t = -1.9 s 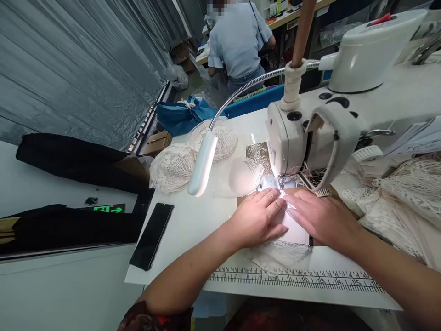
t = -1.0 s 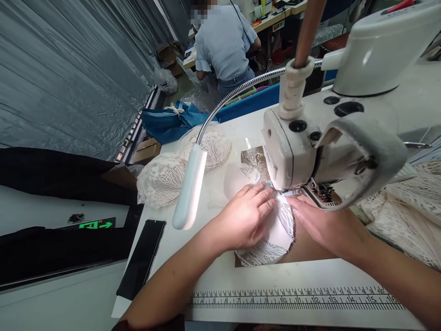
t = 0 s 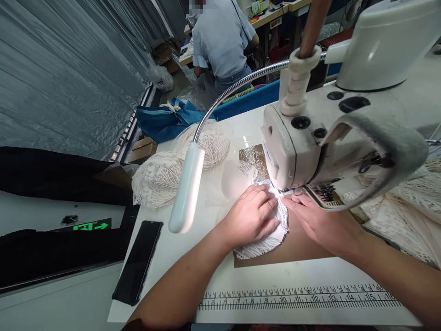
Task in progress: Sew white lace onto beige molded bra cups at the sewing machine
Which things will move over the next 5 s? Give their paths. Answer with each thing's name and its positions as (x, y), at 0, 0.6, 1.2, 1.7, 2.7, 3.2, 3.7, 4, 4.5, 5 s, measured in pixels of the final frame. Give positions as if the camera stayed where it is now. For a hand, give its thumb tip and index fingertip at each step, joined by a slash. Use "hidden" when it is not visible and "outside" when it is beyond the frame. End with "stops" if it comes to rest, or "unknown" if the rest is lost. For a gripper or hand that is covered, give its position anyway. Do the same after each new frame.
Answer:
beige bra cup with white lace: (267, 228) (267, 225) (267, 219) (264, 205) (261, 196) (259, 192) stops
left hand: (280, 221)/(280, 206) (276, 217)/(284, 206) (276, 213)/(286, 204) (274, 207)/(277, 193) (268, 211)/(265, 217) (276, 222)/(280, 205) (278, 221)/(281, 200) (277, 220)/(280, 202) (275, 224)/(282, 211) (275, 224)/(283, 215)
right hand: (301, 208)/(284, 199) (300, 208)/(285, 200) (302, 211)/(286, 203) (299, 210)/(280, 198) (307, 214)/(283, 202) (307, 214)/(282, 205) (307, 211)/(284, 200) (310, 213)/(283, 202) (311, 224)/(285, 221) (309, 222)/(287, 221)

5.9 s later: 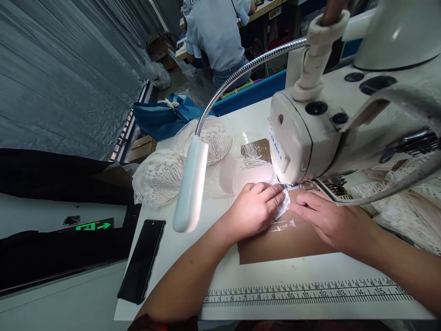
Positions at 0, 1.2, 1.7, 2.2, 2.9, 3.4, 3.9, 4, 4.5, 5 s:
beige bra cup with white lace: (258, 179) (266, 199) (273, 207) (269, 203) (259, 188) (251, 179) (244, 180) (247, 190) (280, 245) (280, 264)
small dark metal thread snips: hidden hidden hidden hidden hidden hidden (348, 218) (340, 212) (353, 219) (303, 211)
left hand: (278, 209)/(284, 195) (279, 215)/(273, 195) (289, 223)/(289, 204) (281, 217)/(289, 198) (273, 209)/(283, 195) (263, 196)/(274, 185) (255, 189)/(258, 180) (259, 202)/(266, 196) (280, 228)/(271, 185) (286, 237)/(268, 225)
right hand: (316, 214)/(289, 206) (315, 206)/(296, 200) (319, 221)/(306, 222) (314, 222)/(303, 222) (312, 209)/(292, 203) (301, 204)/(286, 192) (364, 224)/(343, 211) (374, 226)/(342, 210) (367, 229)/(352, 219) (308, 221)/(289, 210)

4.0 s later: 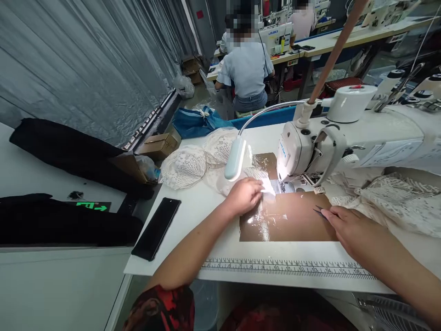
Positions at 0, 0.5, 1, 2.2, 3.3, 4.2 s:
beige bra cup with white lace: (254, 186) (273, 226) (273, 235) (282, 248) (289, 253) (287, 249)
small dark metal thread snips: (322, 212) (328, 212) (294, 202) (293, 212) (293, 212) (294, 215)
left hand: (262, 195)/(267, 193) (276, 211)/(273, 183) (280, 214)/(267, 208) (286, 220)/(286, 219) (286, 218)/(286, 221) (287, 215)/(283, 221)
right hand: (344, 223)/(324, 212) (335, 218)/(328, 214) (296, 208)/(284, 203) (284, 214)/(280, 201) (295, 215)/(286, 209) (288, 219)/(281, 214)

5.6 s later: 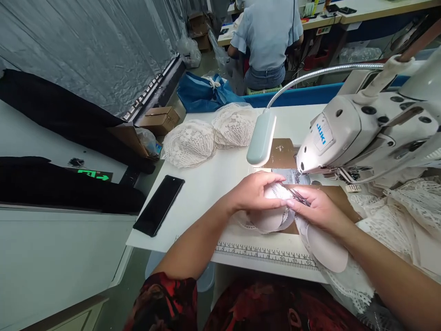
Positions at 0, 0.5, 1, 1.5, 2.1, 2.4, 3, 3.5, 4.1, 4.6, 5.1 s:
beige bra cup with white lace: (267, 211) (273, 220) (274, 220) (275, 221) (279, 216) (268, 214) (276, 217) (276, 220) (282, 224) (294, 213) (285, 192)
small dark metal thread snips: (298, 196) (301, 190) (306, 200) (297, 192) (303, 190) (304, 193) (299, 185) (293, 196) (301, 197) (312, 200) (307, 202)
left hand: (283, 204)/(286, 184) (292, 202)/(291, 201) (294, 201)/(294, 200) (294, 201)/(291, 203) (274, 205)/(273, 197) (272, 196)/(268, 196) (288, 196)/(285, 197) (292, 202)/(286, 202) (294, 199)/(290, 200) (296, 206)/(297, 193) (281, 195)/(297, 183)
right hand: (287, 200)/(290, 208) (305, 191)/(292, 191) (296, 200)/(290, 197) (297, 193)/(294, 198) (294, 196)/(291, 202) (292, 199)/(294, 204) (303, 188)/(290, 186) (292, 197)/(288, 200) (293, 199)/(304, 202) (311, 201)/(309, 205) (312, 199)/(298, 191)

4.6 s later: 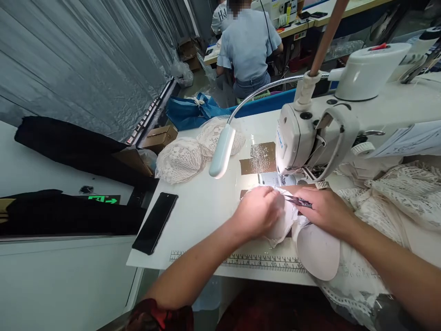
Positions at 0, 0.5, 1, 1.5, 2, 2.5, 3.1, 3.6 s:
beige bra cup with white lace: (278, 217) (269, 198) (266, 193) (263, 190) (262, 187) (261, 181) stops
small dark metal thread snips: (298, 201) (294, 204) (292, 205) (292, 207) (290, 211) stops
left hand: (280, 210)/(281, 197) (267, 200)/(281, 187) (268, 198)/(278, 188) (274, 196)/(280, 185) (273, 194)/(277, 186) (275, 203)/(281, 197) stops
right hand: (295, 202)/(296, 207) (297, 201)/(284, 193) (296, 202)/(286, 196) (293, 205)/(280, 194) (299, 211)/(282, 196) (299, 208)/(280, 195) (300, 207)/(282, 190) (299, 207)/(283, 195)

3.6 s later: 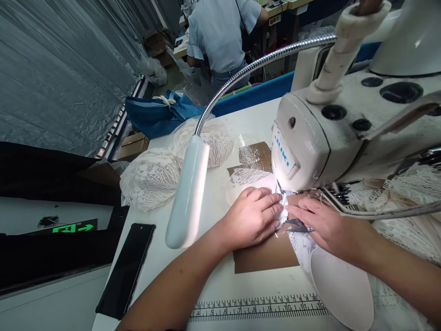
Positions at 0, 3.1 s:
beige bra cup with white lace: (341, 288) (275, 291)
right hand: (307, 221)/(285, 207) (282, 277)/(270, 277)

